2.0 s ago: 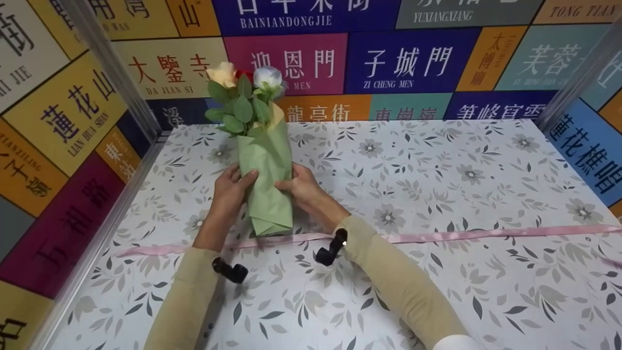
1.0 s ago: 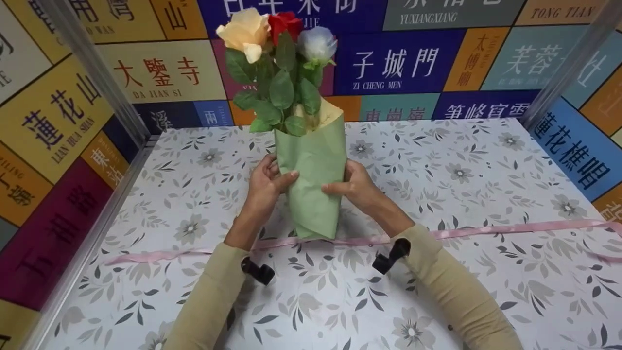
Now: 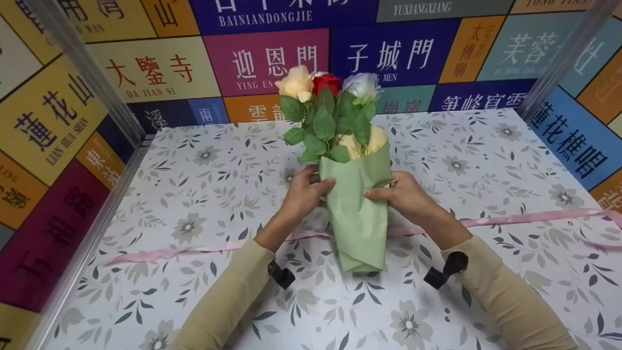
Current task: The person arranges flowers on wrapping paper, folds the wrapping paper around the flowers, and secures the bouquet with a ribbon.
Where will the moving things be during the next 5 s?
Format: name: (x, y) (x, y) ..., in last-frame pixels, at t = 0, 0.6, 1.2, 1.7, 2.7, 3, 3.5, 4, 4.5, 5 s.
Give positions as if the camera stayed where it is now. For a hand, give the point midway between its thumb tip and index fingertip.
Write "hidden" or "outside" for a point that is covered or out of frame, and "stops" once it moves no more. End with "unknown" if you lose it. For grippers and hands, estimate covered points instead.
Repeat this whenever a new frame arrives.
rose bouquet in green wrapping paper: (353, 173) (357, 202) (357, 210) stops
left hand: (338, 168) (344, 195) (343, 209) (327, 218) (295, 232) (299, 231) (288, 228) (275, 232) (299, 194) (307, 191)
right hand: (369, 186) (374, 211) (381, 213) (397, 211) (482, 219) (490, 219) (493, 223) (511, 222) (510, 192) (502, 166)

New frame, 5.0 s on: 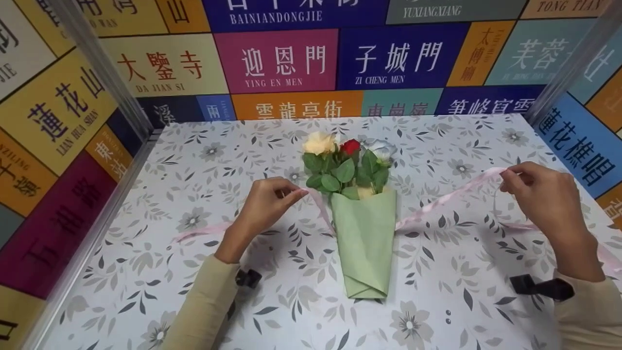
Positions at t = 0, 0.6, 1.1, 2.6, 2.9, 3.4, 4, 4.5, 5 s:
pink satin ribbon: (401, 225) (402, 230) (402, 228) (395, 214) (396, 205) (386, 192) (348, 214) (329, 209) (327, 211)
left hand: (311, 189) (323, 183) (326, 176) (330, 180) (332, 182) (333, 180) (330, 177) (331, 178) (333, 185)
right hand: (507, 171) (481, 161) (464, 155) (390, 122) (384, 114) (367, 133) (356, 174) (344, 184) (339, 194)

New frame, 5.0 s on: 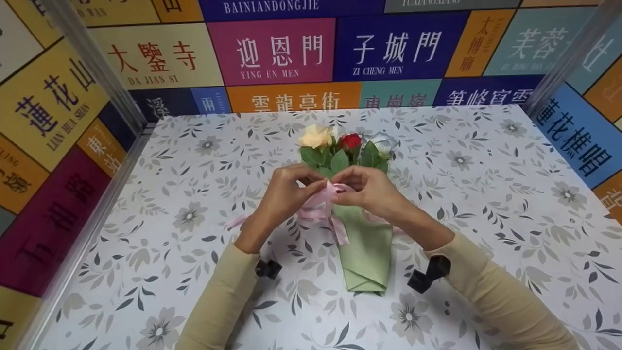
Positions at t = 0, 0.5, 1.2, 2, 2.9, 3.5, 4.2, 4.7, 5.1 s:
pink satin ribbon: (327, 204) (326, 205) (322, 212) (346, 197) (354, 195) (349, 197) (342, 210) stops
right hand: (338, 187) (342, 178) (337, 187) (375, 161) (407, 159) (397, 161) (373, 215) (374, 197) (378, 197)

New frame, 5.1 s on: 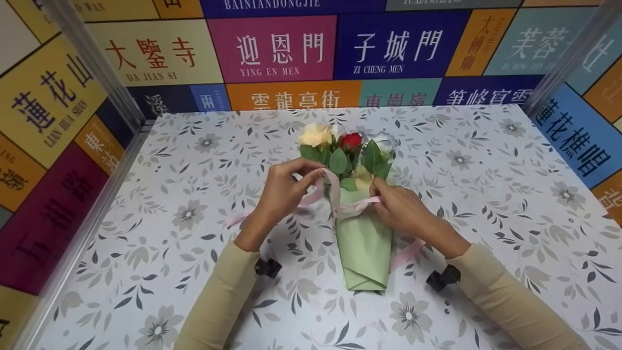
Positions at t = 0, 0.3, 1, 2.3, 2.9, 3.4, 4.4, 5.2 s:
pink satin ribbon: (345, 208) (344, 204) (354, 201) (362, 196) (367, 207) (365, 210) stops
left hand: (330, 166) (329, 166) (327, 165) (313, 168) (254, 203) (237, 204) (273, 198) (327, 187)
right hand: (379, 195) (373, 195) (392, 162) (443, 172) (489, 212) (490, 216) (477, 203) (429, 212)

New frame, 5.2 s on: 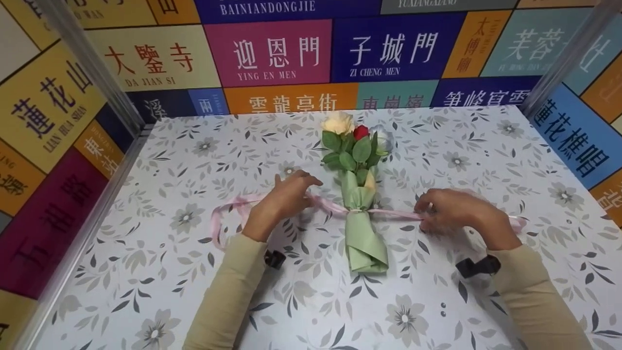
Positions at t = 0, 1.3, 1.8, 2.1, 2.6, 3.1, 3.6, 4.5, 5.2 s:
left hand: (323, 190) (342, 191) (355, 184) (359, 186) (357, 185) (356, 196) (347, 197) stops
right hand: (425, 215) (431, 210) (429, 210) (427, 207) (420, 183) (420, 153) (446, 139) (420, 127) (362, 103)

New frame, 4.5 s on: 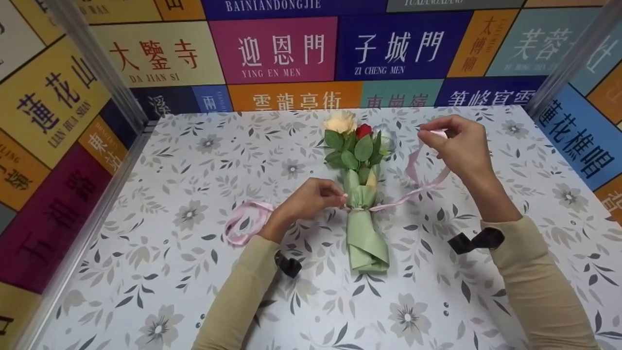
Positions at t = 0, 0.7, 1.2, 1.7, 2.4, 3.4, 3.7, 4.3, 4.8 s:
pink satin ribbon: (362, 208) (362, 208) (362, 208) (361, 208) (354, 203) (350, 201) (348, 200) (349, 194) (348, 194)
left hand: (351, 197) (351, 199) (353, 199) (352, 198) (353, 192) (346, 184) (332, 187) (303, 183) (337, 215)
right hand: (425, 126) (368, 102) (345, 114) (346, 148) (352, 188) (363, 190) (363, 188) (365, 181) (368, 178)

